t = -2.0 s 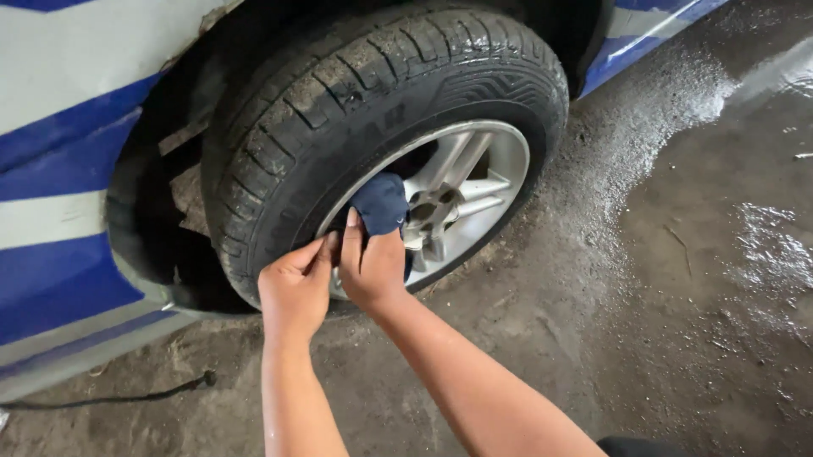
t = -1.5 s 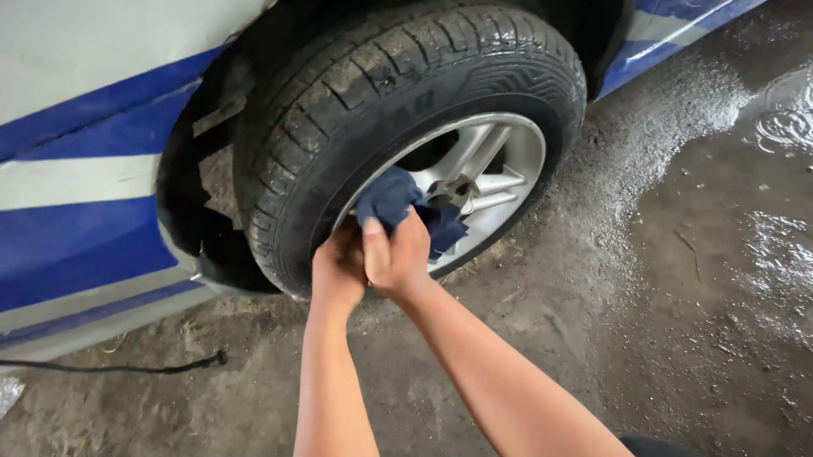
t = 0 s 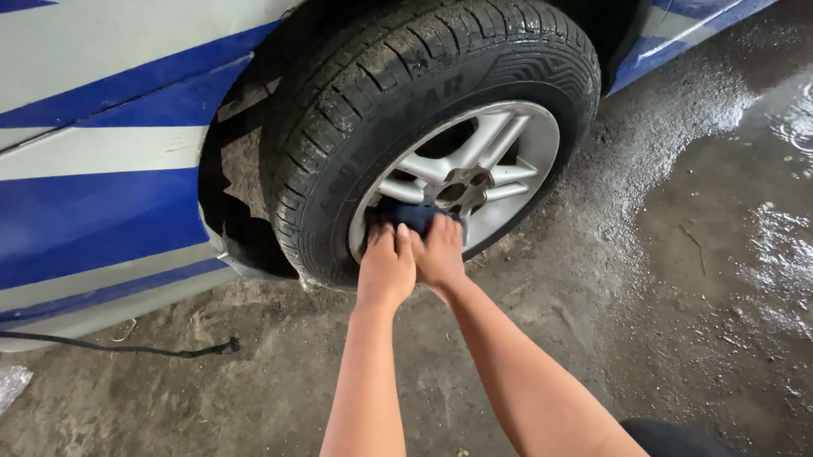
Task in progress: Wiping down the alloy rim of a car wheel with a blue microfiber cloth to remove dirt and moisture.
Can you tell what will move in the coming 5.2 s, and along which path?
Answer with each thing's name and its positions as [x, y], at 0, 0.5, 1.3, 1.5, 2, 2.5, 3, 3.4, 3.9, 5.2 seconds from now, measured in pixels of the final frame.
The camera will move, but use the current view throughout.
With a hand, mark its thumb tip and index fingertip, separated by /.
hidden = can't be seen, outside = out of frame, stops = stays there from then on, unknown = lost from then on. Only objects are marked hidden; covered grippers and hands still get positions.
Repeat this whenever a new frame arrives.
dark blue microfiber cloth: [409, 215] [414, 223] [386, 259] [405, 253] [405, 257] [407, 259] [407, 261] [396, 267] [387, 279] [399, 263]
left hand: [405, 224]/[390, 225] [402, 221]/[394, 219] [380, 237]/[369, 249] [388, 252]/[374, 246] [369, 251]/[372, 236] [373, 255]/[377, 235] [372, 255]/[375, 235] [376, 253]/[379, 237] [379, 256]/[380, 251] [375, 257]/[375, 249]
right hand: [406, 236]/[428, 226] [403, 242]/[412, 255] [376, 281]/[396, 249] [392, 265]/[416, 247] [404, 258]/[416, 243] [407, 259]/[419, 244] [413, 258]/[427, 254] [401, 276]/[412, 257] [390, 278]/[395, 283] [407, 254]/[406, 264]

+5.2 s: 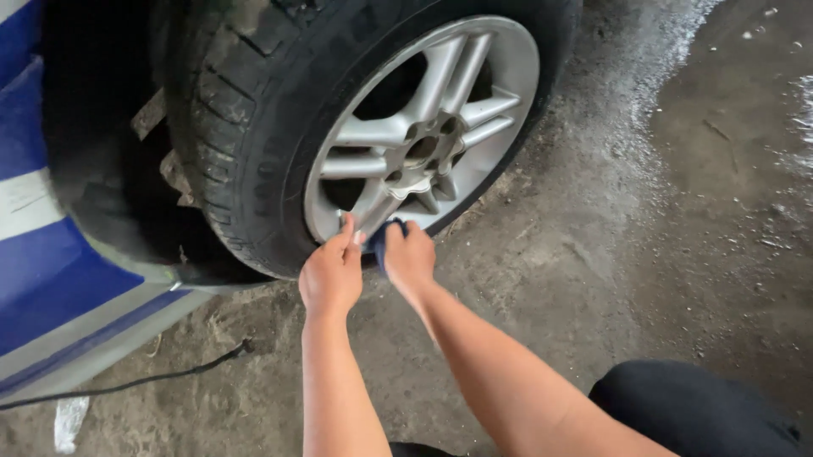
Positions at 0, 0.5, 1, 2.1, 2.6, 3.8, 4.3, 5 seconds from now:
dark blue microfiber cloth: [386, 237] [370, 236] [376, 238] [349, 213] [355, 205] [354, 204] [349, 197] [338, 222]
left hand: [352, 245]/[352, 233] [352, 241]/[353, 226] [351, 245]/[349, 229] [356, 263]/[356, 246] [353, 259]/[358, 246] [364, 252]/[365, 261] [335, 268]/[332, 243] [322, 227]/[321, 227]
right hand: [392, 226]/[395, 236] [372, 245]/[370, 227] [387, 231]/[390, 214] [356, 226]/[352, 207] [358, 217]/[372, 184] [358, 215]/[361, 197] [361, 198]/[368, 182] [333, 172]/[316, 167]

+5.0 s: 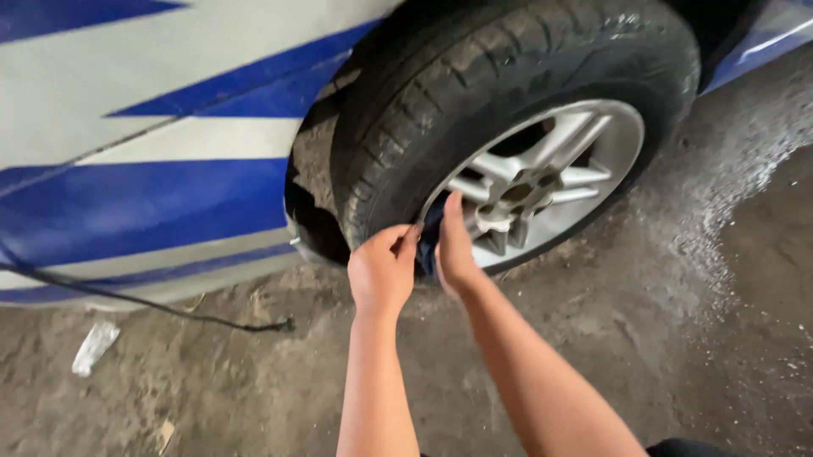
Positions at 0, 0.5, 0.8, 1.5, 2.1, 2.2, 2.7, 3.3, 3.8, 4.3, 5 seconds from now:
dark blue microfiber cloth: [432, 231] [431, 236] [432, 220] [440, 220] [433, 223] [430, 221] [429, 224] [441, 230] [444, 232] [446, 230] [446, 195]
right hand: [450, 188]/[424, 182] [475, 195]/[446, 201] [421, 236]/[411, 238] [425, 229]/[421, 209] [415, 263]/[415, 245] [438, 241]/[434, 224] [421, 243]/[417, 243] [422, 261]/[412, 261] [399, 272]/[406, 257] [411, 262]/[414, 262] [432, 207]/[448, 218]

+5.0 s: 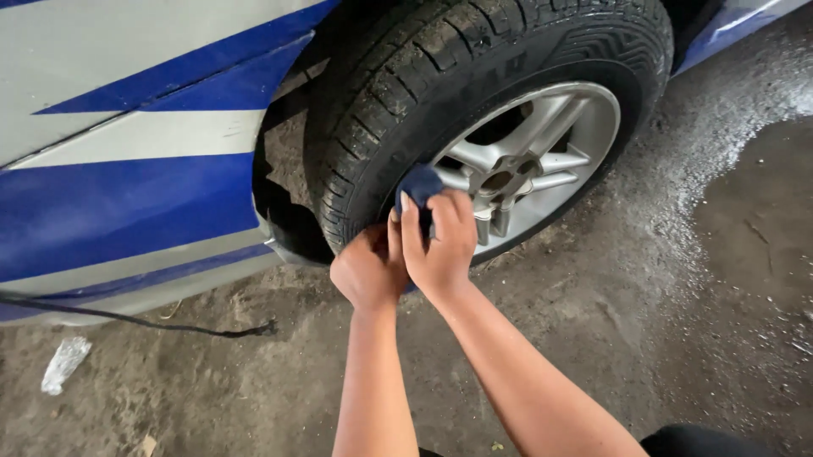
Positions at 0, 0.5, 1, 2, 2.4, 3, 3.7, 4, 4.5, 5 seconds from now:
dark blue microfiber cloth: [419, 188] [431, 161] [462, 169] [494, 148] [492, 149] [443, 179] [462, 176] [452, 192] [438, 193] [496, 184]
left hand: [398, 220]/[394, 234] [419, 211]/[404, 178] [417, 227]/[401, 177] [417, 214]/[401, 176] [413, 212]/[404, 179] [412, 215]/[405, 178] [387, 209]/[394, 177] [418, 203]/[380, 175] [383, 215]/[385, 177] [394, 213]/[385, 178]
right hand: [405, 201]/[422, 211] [440, 189]/[437, 171] [486, 168]/[487, 170] [464, 189]/[467, 168] [469, 186]/[463, 170] [439, 216]/[441, 193] [455, 177]/[476, 172] [451, 198]/[468, 185] [438, 194]/[453, 165] [508, 179]/[514, 161]

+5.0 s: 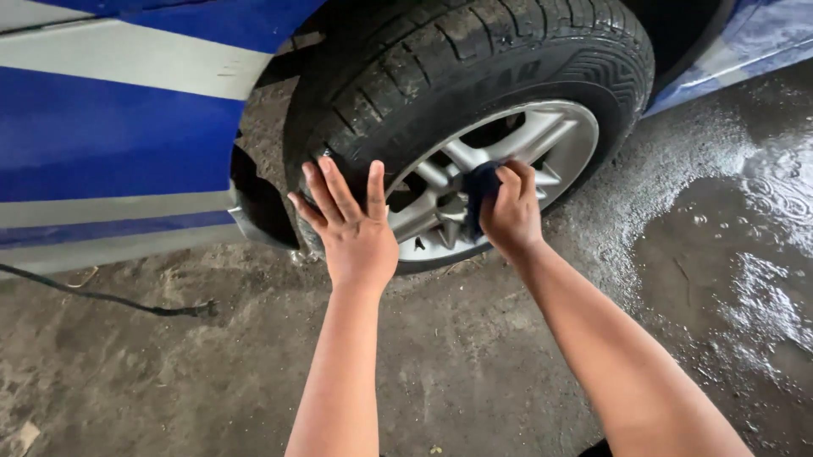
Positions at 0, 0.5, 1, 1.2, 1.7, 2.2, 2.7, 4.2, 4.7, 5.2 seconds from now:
dark blue microfiber cloth: [479, 190] [465, 176] [478, 152] [480, 158] [483, 150] [499, 160] [509, 150] [489, 158] stops
left hand: [376, 201]/[380, 161] [375, 201]/[375, 164] [379, 209]/[371, 161] [380, 215]/[359, 159] [385, 210]/[380, 163] [442, 207]/[449, 158] [457, 225]/[460, 163] [470, 211]/[455, 150] [466, 209]/[456, 148] [461, 207]/[458, 145]
right hand: [490, 188]/[500, 171] [477, 159]/[496, 138] [481, 165]/[491, 138] [488, 174]/[497, 148] [488, 169]/[494, 144] [506, 166]/[522, 144] [523, 145]/[545, 119] [514, 171]/[522, 153] [480, 188]/[497, 173] [483, 181]/[497, 169]

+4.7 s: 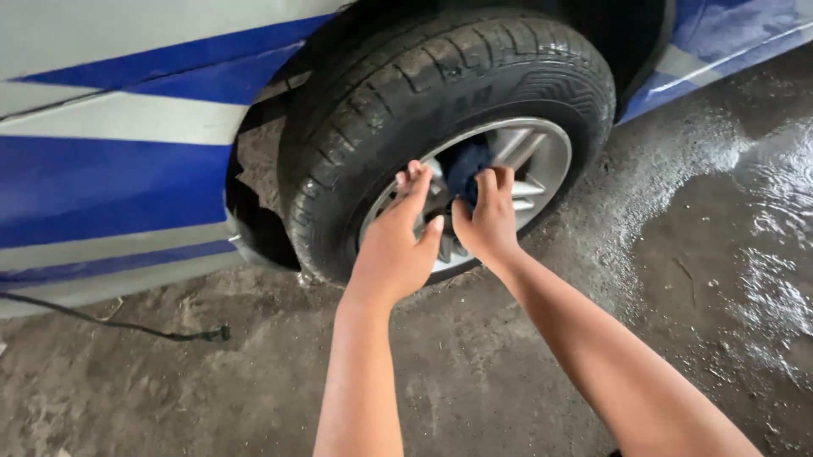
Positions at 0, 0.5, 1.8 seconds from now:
dark blue microfiber cloth: [466, 171] [464, 169] [457, 253]
left hand: [436, 222]/[425, 167] [434, 220]/[428, 164] [377, 246]/[378, 230]
right hand: [462, 201]/[476, 186] [465, 194]/[476, 181] [479, 241]/[478, 235]

